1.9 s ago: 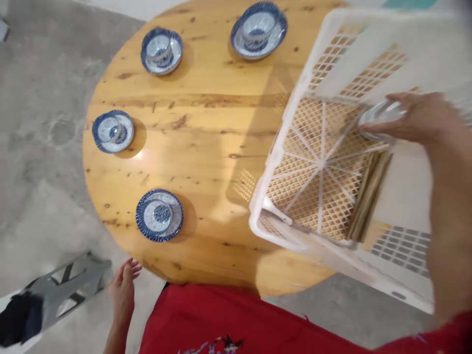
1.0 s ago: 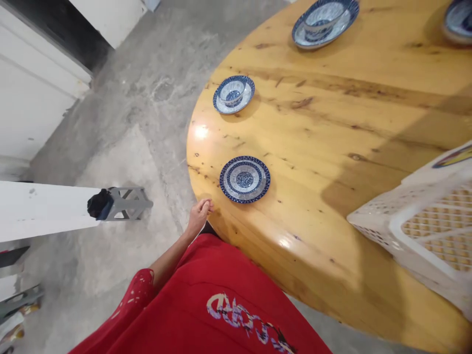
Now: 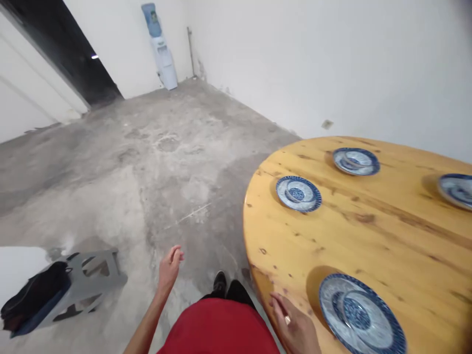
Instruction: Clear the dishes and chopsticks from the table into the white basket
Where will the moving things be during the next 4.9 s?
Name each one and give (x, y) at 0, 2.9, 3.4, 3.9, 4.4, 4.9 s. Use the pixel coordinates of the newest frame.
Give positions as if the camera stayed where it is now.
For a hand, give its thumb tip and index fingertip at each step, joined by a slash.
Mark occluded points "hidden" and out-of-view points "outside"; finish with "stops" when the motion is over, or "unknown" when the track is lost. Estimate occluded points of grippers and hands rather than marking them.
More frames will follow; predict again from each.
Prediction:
blue-and-white patterned bowl: (461, 190) (461, 190) (461, 190) outside outside (454, 173)
right hand: (273, 302)/(268, 295) (321, 119)/(318, 122) (338, 125)/(330, 135) (338, 125)/(324, 137) (344, 131)/(333, 140) (375, 130)/(362, 140)

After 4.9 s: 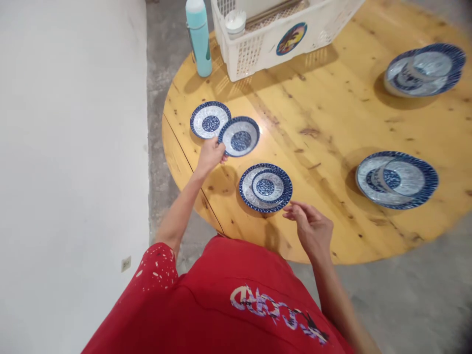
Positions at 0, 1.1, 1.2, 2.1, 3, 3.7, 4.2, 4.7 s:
blue-and-white patterned bowl: (240, 137) (268, 183) (268, 183) (268, 183) (323, 246) (452, 287) outside (417, 171)
left hand: (224, 144)/(226, 148) (254, 185)/(252, 171) (254, 185)/(254, 173) (256, 180)/(255, 185) (307, 238)/(302, 238) (444, 279)/(422, 283) (462, 204)/(431, 206) (409, 173)/(387, 174)
right hand: (294, 205)/(288, 204) (286, 190)/(289, 183) (287, 190)/(290, 181) unknown

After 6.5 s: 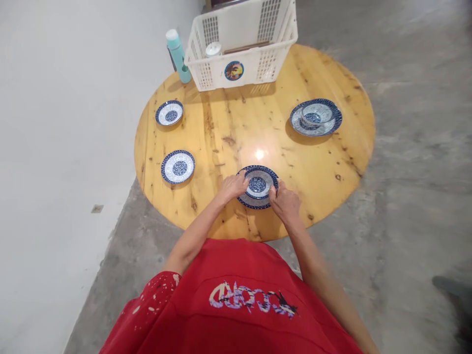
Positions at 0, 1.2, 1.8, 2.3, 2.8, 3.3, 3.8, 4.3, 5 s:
blue-and-white patterned bowl: (257, 183) (258, 183) (287, 181) (401, 186) (402, 127) (335, 100) (328, 103) (323, 112) (325, 108)
left hand: (246, 179)/(245, 174) (252, 182)/(251, 183) (278, 182)/(277, 180) (397, 188)/(387, 190) (397, 123)/(377, 132) (325, 100)/(323, 113) (318, 113)/(312, 117) (318, 117)/(304, 116) (323, 104)/(307, 116)

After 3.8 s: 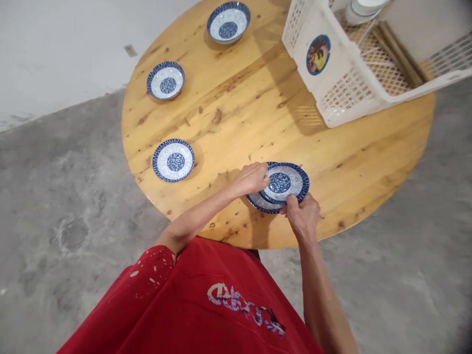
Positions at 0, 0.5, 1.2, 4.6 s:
blue-and-white patterned bowl: (282, 183) (278, 186) (276, 183) outside
left hand: (265, 177)/(265, 177) (263, 181)/(268, 170) (275, 177)/(270, 173) unknown
right hand: (290, 198)/(289, 199) (288, 197)/(292, 189) (284, 187)/(278, 188) outside

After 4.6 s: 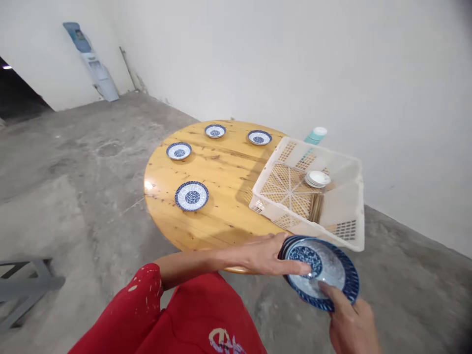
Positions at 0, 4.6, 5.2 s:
blue-and-white patterned bowl: (319, 269) (280, 180) hidden
left hand: (310, 273)/(307, 256) (186, 295)/(193, 289) (135, 286)/(144, 279)
right hand: (317, 280)/(317, 288) (246, 291)/(245, 287) (167, 263)/(176, 263)

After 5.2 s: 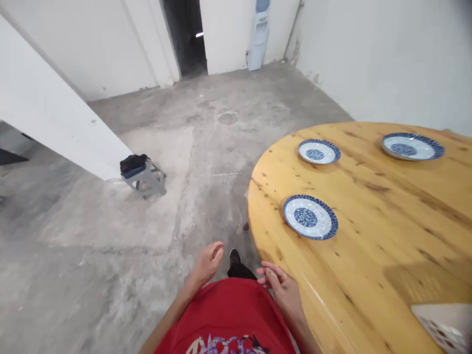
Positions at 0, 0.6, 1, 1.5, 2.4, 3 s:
left hand: (222, 250)/(226, 247) (201, 203)/(203, 206) (194, 165)/(198, 169) (230, 134)/(232, 140) (268, 88)/(267, 94) (313, 96)/(310, 104)
right hand: (264, 265)/(262, 265) (250, 191)/(248, 197) (219, 162)/(221, 172) (240, 136)/(239, 144) (274, 95)/(272, 103) (317, 92)/(311, 104)

